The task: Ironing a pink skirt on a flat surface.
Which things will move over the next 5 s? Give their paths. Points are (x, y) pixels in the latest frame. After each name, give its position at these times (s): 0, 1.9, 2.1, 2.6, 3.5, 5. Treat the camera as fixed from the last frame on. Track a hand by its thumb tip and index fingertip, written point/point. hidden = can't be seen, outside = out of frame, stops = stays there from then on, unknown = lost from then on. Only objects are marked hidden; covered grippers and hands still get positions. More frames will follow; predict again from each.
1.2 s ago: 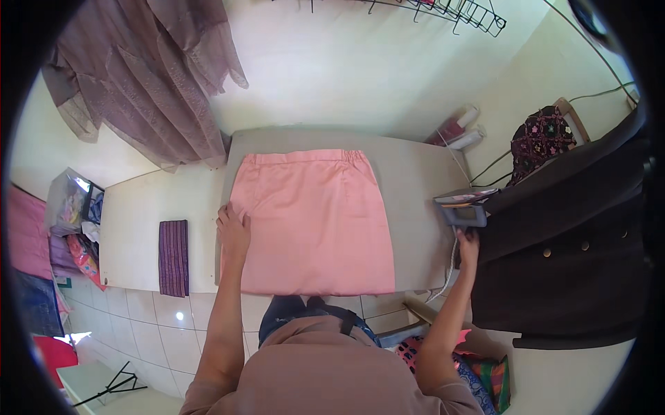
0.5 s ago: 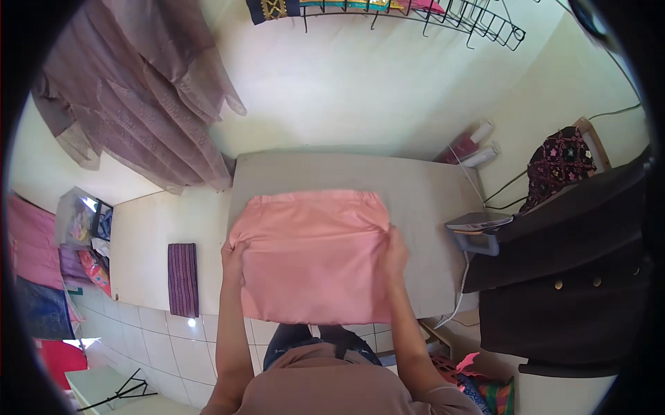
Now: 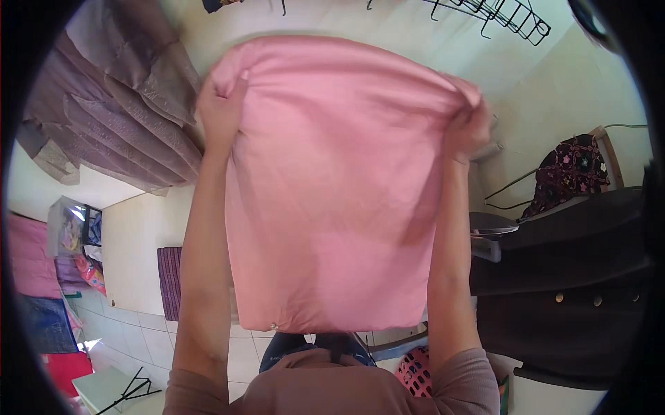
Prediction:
pink satin skirt: (335, 171) (338, 238) stops
silver and blue clothes iron: (487, 240) (487, 240) (487, 240) (487, 240) (380, 237) (351, 289)
left hand: (243, 84)/(233, 72) (320, 263)/(315, 240) (343, 261)/(343, 236) (387, 245)/(394, 224) (346, 262)/(343, 235) (324, 267)/(325, 241)
right hand: (464, 108)/(473, 100) (379, 235)/(389, 221) (377, 214)/(389, 195) (449, 274)/(463, 268) (384, 214)/(400, 216) (361, 271)/(379, 273)

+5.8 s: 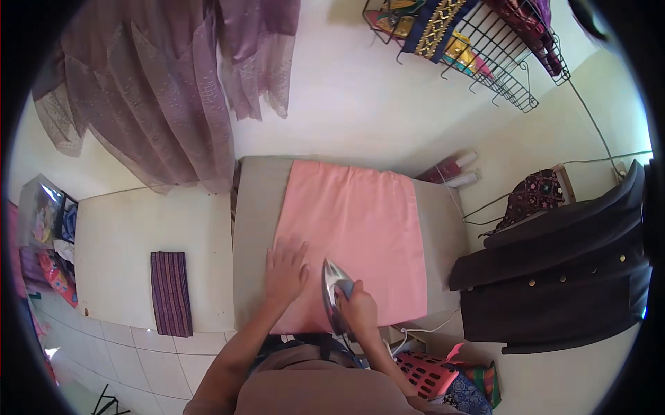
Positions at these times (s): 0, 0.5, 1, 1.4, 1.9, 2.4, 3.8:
silver and blue clothes iron: (338, 298) (333, 208) (304, 244) (296, 227) (303, 203) (285, 291) (382, 273)
left hand: (307, 268)/(305, 244) (306, 281)/(304, 255) (293, 286)/(279, 257) (289, 286)/(278, 257) (282, 283)/(275, 255) (274, 279)/(264, 253) (341, 295)/(345, 274)
right hand: (338, 286)/(354, 288) (336, 184)/(344, 188) (308, 223)/(323, 226) (301, 200)/(312, 205) (306, 178)/(317, 182) (288, 281)/(303, 281) (381, 262)/(392, 263)

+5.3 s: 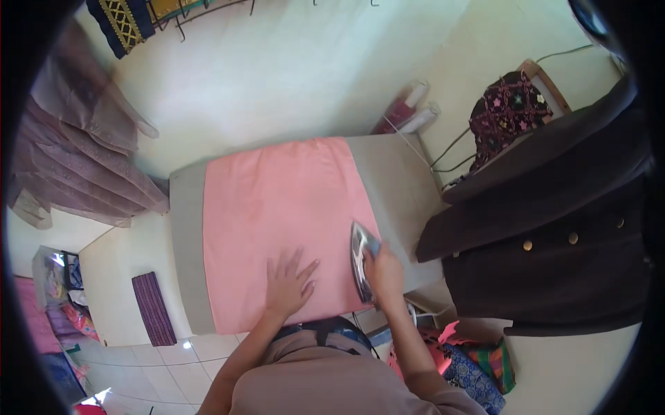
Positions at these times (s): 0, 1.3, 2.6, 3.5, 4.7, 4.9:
silver and blue clothes iron: (365, 261) (312, 230) (355, 228) (348, 292) (280, 234) (268, 294)
right hand: (366, 250)/(380, 251) (305, 211)/(322, 207) (354, 210)/(371, 209) (350, 280)/(367, 278) (275, 210)/(291, 203) (265, 280)/(280, 273)

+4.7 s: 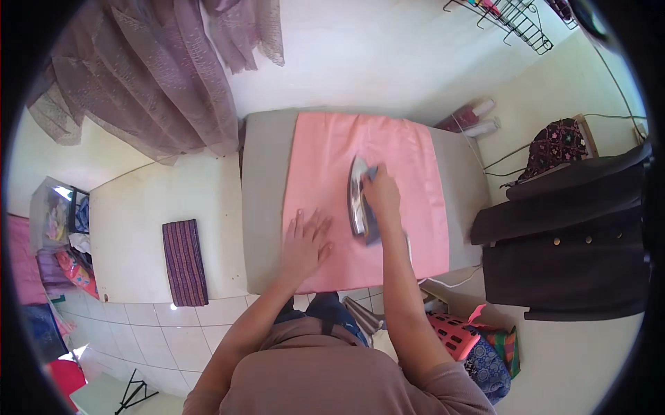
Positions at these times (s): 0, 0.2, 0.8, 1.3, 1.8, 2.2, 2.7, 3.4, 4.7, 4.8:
silver and blue clothes iron: (363, 199) (342, 256) (331, 201) (309, 184) (291, 262) (300, 228) (351, 200) (398, 202) (461, 249) (474, 236)
left hand: (331, 245)/(330, 218) (317, 248)/(305, 219) (297, 248)/(292, 220) (291, 247)/(289, 220) (284, 240)/(281, 216) (288, 243)/(286, 220) (297, 256)/(310, 238) (348, 248)/(356, 227) (348, 235)/(348, 212) (332, 234)/(329, 211)
right hand: (365, 176)/(379, 173) (345, 241)/(360, 236) (335, 177)/(350, 171) (312, 157)/(327, 154) (295, 256)/(311, 251) (307, 212)/(321, 205) (354, 181)/(367, 177) (396, 189)/(406, 186) (463, 234)/(469, 238) (476, 226)/(477, 229)

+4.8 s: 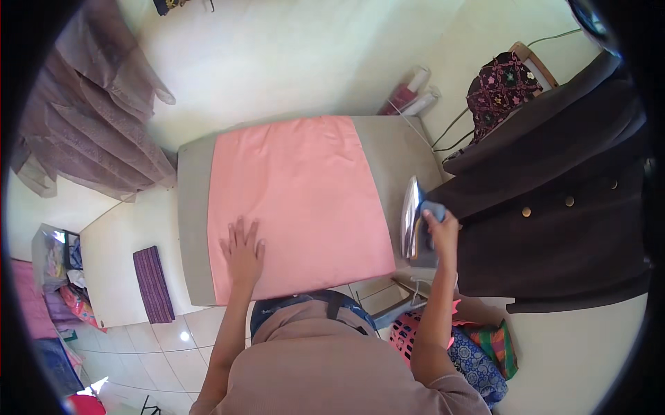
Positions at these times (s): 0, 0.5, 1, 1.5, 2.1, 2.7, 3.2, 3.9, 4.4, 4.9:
silver and blue clothes iron: (419, 223) (428, 189) (428, 188) (428, 188) (428, 188) (428, 188) (428, 188) (428, 188) (429, 186) (330, 203)
left hand: (263, 244)/(256, 222) (228, 246)/(212, 231) (218, 268)/(215, 268) (222, 282)/(224, 279) (202, 255)/(202, 247) (201, 174)/(200, 175) (202, 161)/(190, 158) (306, 210)/(307, 188) (349, 191)/(352, 168) (277, 217)/(262, 190)
right hand: (425, 211)/(429, 214) (435, 196)/(438, 194) (414, 231)/(426, 223) (384, 263)/(385, 263) (401, 210)/(395, 206) (369, 144)/(370, 146) (355, 141)/(367, 131) (386, 238)/(401, 224) (434, 197)/(439, 197) (338, 187)/(358, 189)

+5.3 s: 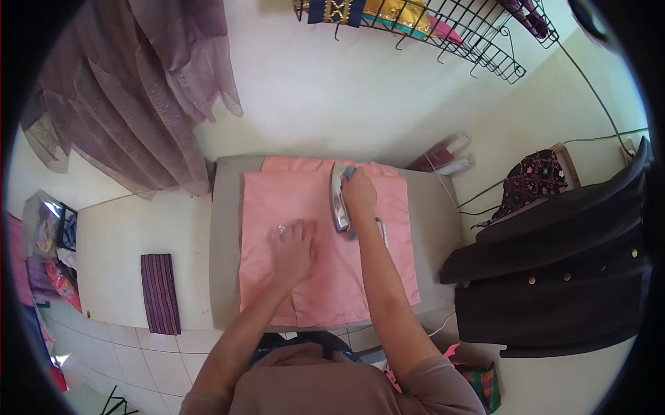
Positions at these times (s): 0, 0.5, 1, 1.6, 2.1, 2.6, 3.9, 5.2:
silver and blue clothes iron: (344, 199) (362, 230) (364, 214) (392, 205) (397, 261) (405, 274) (341, 251) (292, 294)
left hand: (313, 244)/(310, 221) (343, 220)/(342, 199) (343, 214)/(343, 195) unknown
right hand: (345, 180)/(357, 181) (365, 213)/(380, 214) (366, 199)/(380, 201) (394, 189)/(407, 191) (399, 254)/(412, 259) (409, 264)/(421, 268) (343, 233)/(361, 233) (302, 280)/(316, 272)

